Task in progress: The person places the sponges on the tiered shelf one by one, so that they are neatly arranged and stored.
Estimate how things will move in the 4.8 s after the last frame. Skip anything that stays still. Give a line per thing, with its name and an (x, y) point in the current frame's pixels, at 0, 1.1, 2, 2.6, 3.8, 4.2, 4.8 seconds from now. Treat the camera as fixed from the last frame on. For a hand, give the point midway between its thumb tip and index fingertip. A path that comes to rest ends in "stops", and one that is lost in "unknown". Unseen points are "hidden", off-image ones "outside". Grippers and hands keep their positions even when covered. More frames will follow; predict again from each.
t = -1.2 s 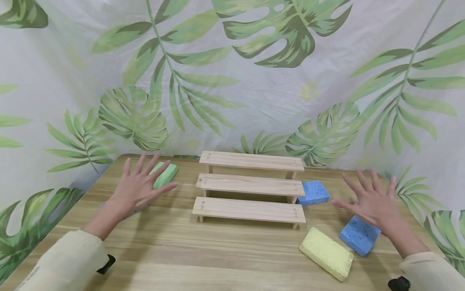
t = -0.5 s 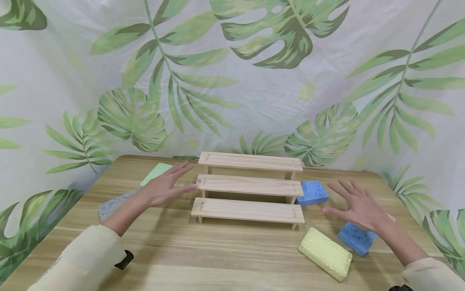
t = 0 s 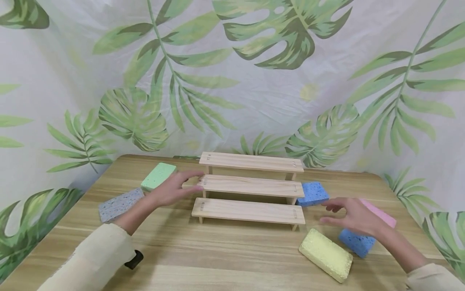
yellow sponge: (326, 255) (325, 252) (326, 242) (329, 238) (333, 215) (335, 207) (331, 194)
right hand: (310, 211) (304, 239) (310, 239) (312, 233) (320, 212) (323, 204) (318, 192)

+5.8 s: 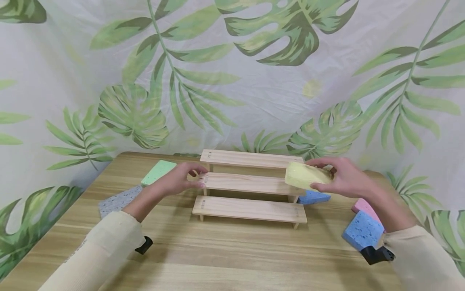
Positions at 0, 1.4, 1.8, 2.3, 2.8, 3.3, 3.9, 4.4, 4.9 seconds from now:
yellow sponge: (309, 177) (279, 162) (278, 161) (270, 157) (260, 156) (244, 154) (231, 151) stops
right hand: (299, 175) (271, 160) (270, 161) (264, 157) (253, 157) (236, 155) (223, 153) stops

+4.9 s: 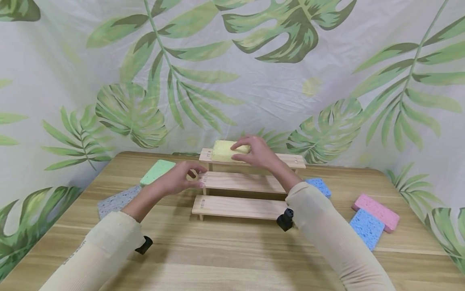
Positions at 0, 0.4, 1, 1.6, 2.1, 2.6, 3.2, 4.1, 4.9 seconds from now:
pink sponge: (377, 212) (377, 212) (377, 212) (377, 212) (377, 212) (377, 212) (375, 211) (363, 197) (357, 188)
right hand: (223, 154) (226, 152) (255, 155) (292, 169) (323, 180) (354, 197) (367, 208) (357, 200) (350, 193)

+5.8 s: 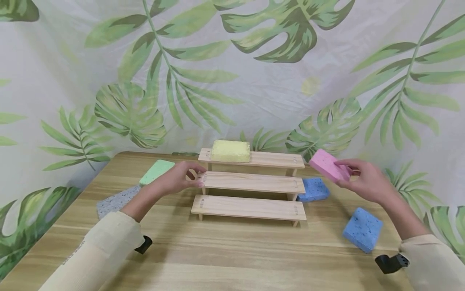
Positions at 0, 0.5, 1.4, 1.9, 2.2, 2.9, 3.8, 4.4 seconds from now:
pink sponge: (330, 167) (319, 160) (306, 156) (301, 156) (295, 155) (276, 153) (271, 155) (271, 155)
right hand: (325, 173) (315, 167) (302, 163) (299, 163) (292, 161) (274, 156) stops

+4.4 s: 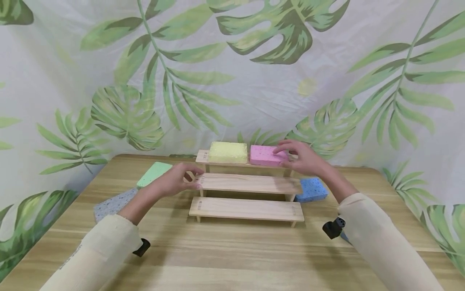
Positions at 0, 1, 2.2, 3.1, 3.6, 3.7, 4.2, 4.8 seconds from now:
blue sponge: (310, 190) (310, 190) (314, 188) (326, 180) (323, 183) (323, 183) (312, 185) (296, 185)
right hand: (269, 158) (306, 178) (309, 187) (323, 182) (320, 185) (320, 186) (309, 188) (295, 188)

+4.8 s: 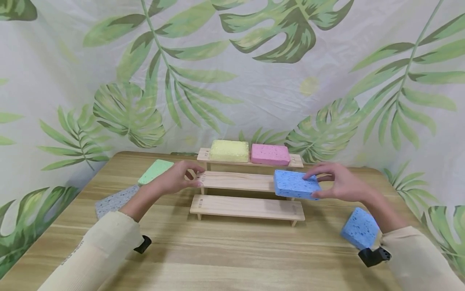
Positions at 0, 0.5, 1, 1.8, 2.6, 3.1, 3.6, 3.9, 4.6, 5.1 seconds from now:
blue sponge: (297, 184) (283, 186) (272, 186) (253, 184) (237, 182) (230, 180) stops
right hand: (296, 187) (285, 188) (274, 188) (254, 186) (239, 184) (231, 183) (230, 182) (231, 182) stops

